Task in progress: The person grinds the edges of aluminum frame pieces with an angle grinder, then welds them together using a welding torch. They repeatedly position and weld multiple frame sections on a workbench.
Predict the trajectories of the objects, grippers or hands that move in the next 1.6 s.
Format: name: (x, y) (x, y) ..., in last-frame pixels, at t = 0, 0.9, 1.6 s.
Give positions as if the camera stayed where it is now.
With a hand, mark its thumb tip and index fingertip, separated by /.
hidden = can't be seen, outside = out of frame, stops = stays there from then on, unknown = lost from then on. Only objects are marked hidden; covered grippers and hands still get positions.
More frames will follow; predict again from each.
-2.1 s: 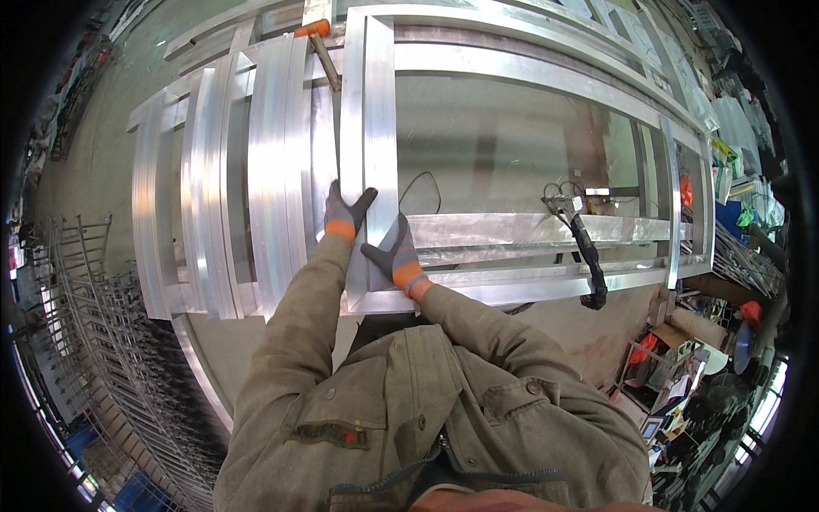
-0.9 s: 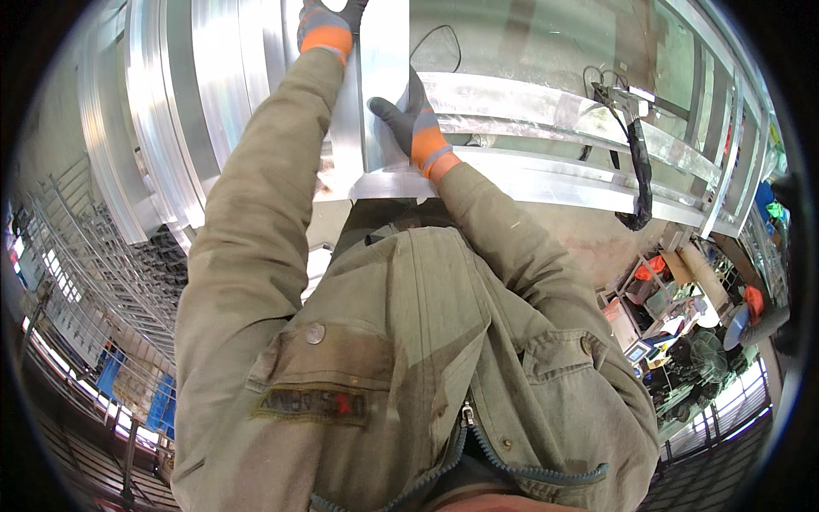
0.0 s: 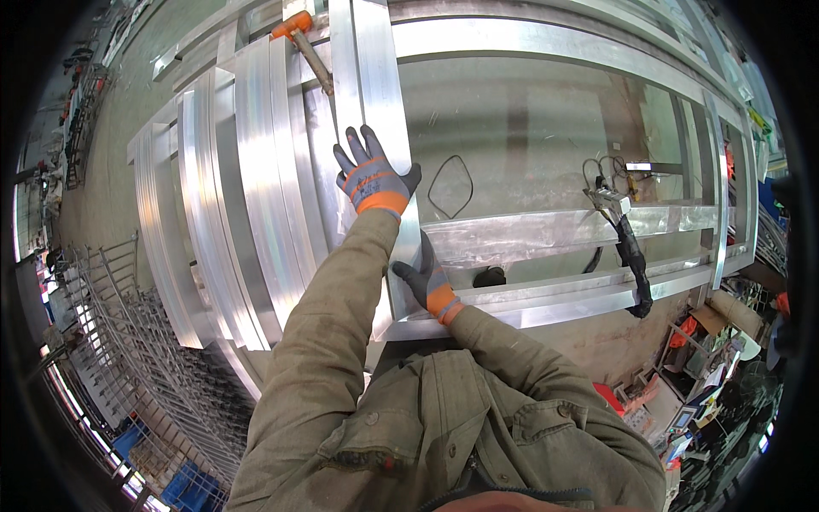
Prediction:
short aluminum bar: (388, 138) (402, 211) (403, 269)
right hand: (395, 265)/(417, 230) (610, 243)/(629, 219) (613, 216)/(614, 218)

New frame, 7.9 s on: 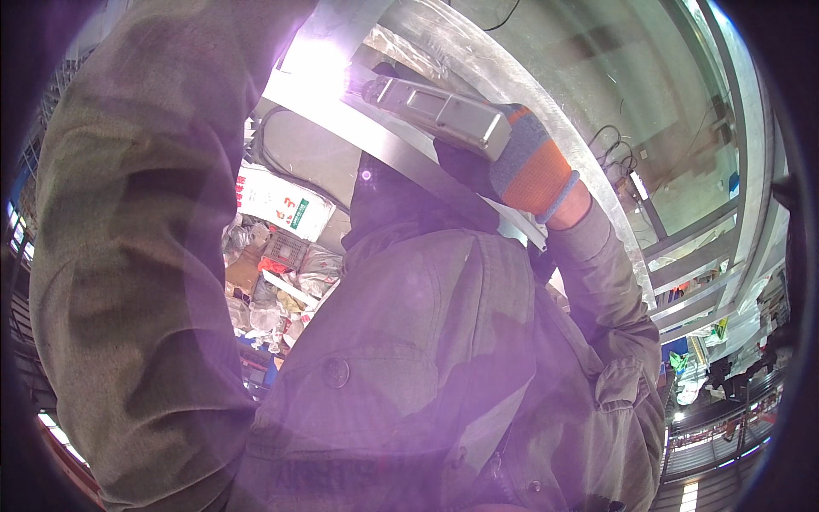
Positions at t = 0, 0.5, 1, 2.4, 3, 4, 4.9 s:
handheld laser welding torch with black cable: (435, 113) (444, 113) (546, 227) (443, 88) (442, 85) (457, 88) (464, 94)
right hand: (444, 154)/(446, 132) (460, 161)/(451, 138) (522, 266)/(518, 227) (448, 131)/(431, 113) (454, 137)/(431, 116) (467, 135)/(443, 113) (472, 138)/(450, 113)

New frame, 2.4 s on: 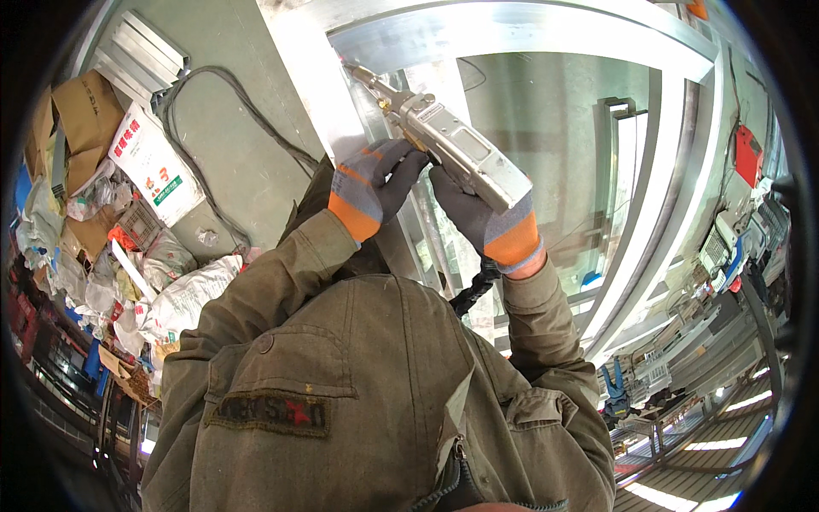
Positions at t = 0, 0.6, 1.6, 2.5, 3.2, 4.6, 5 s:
handheld laser welding torch with black cable: (458, 146) (460, 144) (461, 150) (464, 158) (510, 342) (429, 430) (396, 449)
left hand: (418, 161)/(422, 150) (417, 159)/(418, 144) (414, 166)/(421, 150) (418, 177)/(426, 162) (385, 259)/(418, 223) (450, 261)/(481, 263) (478, 326)/(497, 309)
right hand: (438, 181)/(437, 160) (442, 188)/(438, 163) (445, 189)/(438, 164) (447, 194)/(444, 167) (485, 358)/(504, 342) (419, 430)/(432, 429) (397, 447)/(401, 451)

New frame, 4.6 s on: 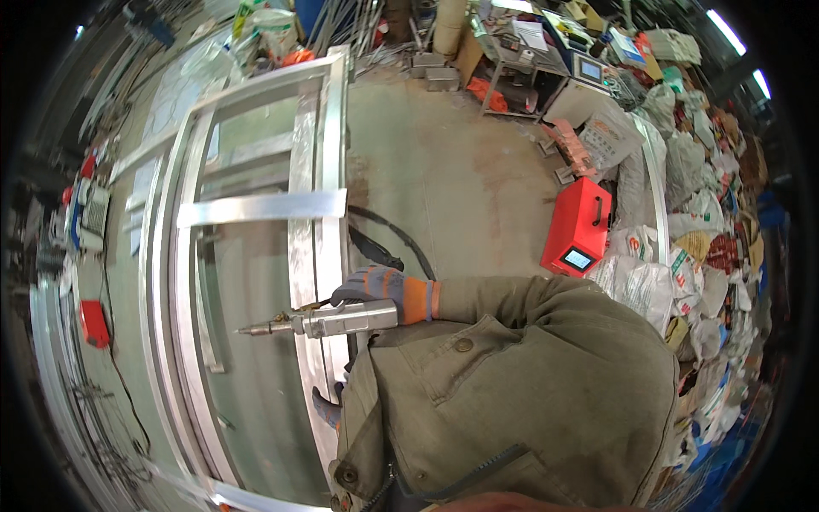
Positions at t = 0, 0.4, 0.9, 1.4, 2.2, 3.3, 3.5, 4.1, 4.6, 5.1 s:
handheld laser welding torch with black cable: (340, 320) (431, 167) (557, 66) (467, 39) (372, 15) (347, 15) (343, 12) (330, 7) outside (302, 18)
short aluminum bar: (262, 207) (262, 207) (264, 215) (252, 200) (252, 97) (248, 102) (249, 101) (256, 100) (279, 86) (293, 68)
left hand: (333, 388)/(310, 385) (308, 271)/(291, 277) (280, 220)/(286, 243) (281, 218)/(283, 231) (274, 115)/(272, 127) (289, 112)/(287, 125) (291, 110)/(287, 125) (292, 116)/(288, 133) (294, 103)/(292, 126) (293, 86)/(293, 102)
right hand: (356, 317)/(338, 302) (427, 180)/(424, 150) (522, 77)/(522, 74) (459, 52)/(460, 47) (384, 30)/(372, 21) (352, 21)/(347, 20) (347, 18)/(344, 19) (335, 11)/(335, 13) outside (313, 14)/(302, 22)

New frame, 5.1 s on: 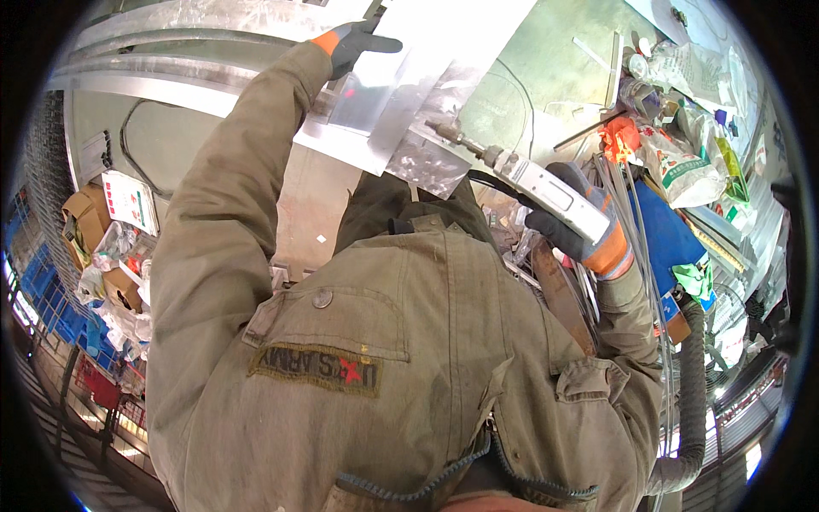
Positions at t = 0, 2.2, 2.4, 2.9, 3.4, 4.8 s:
handheld laser welding torch with black cable: (550, 195) (425, 130) (422, 129) (432, 133) (439, 136) (433, 121)
short aluminum bar: (385, 61) (380, 87) (381, 88) (380, 85) (381, 86) (394, 82)
left hand: (401, 45)/(398, 33) (405, 54)/(416, 55) stops
right hand: (528, 222)/(539, 181) (428, 159)/(422, 136) (416, 159)/(413, 128) (445, 164)/(423, 149) (459, 167)/(434, 150) (437, 154)/(424, 132)

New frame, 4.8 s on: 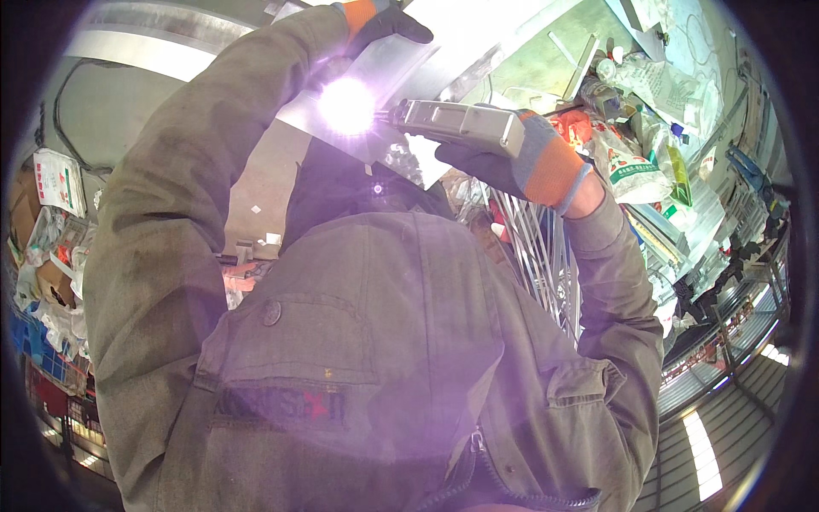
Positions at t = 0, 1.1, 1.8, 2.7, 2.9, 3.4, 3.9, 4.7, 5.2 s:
handheld laser welding torch with black cable: (458, 125) (504, 229) (435, 262) (408, 231) (409, 231) (408, 233) (407, 234) (408, 240) (408, 244)
left hand: (428, 34)/(430, 34) outside outside outside outside outside outside/(221, 0) outside/(219, 6) outside/(217, 4)
right hand: (458, 161)/(445, 134) (469, 256)/(475, 235) (408, 278)/(405, 267) (380, 245)/(390, 227) (380, 244)/(392, 225) (381, 247)/(393, 226) (380, 249)/(390, 229) (382, 256)/(390, 237) (381, 260)/(388, 244)

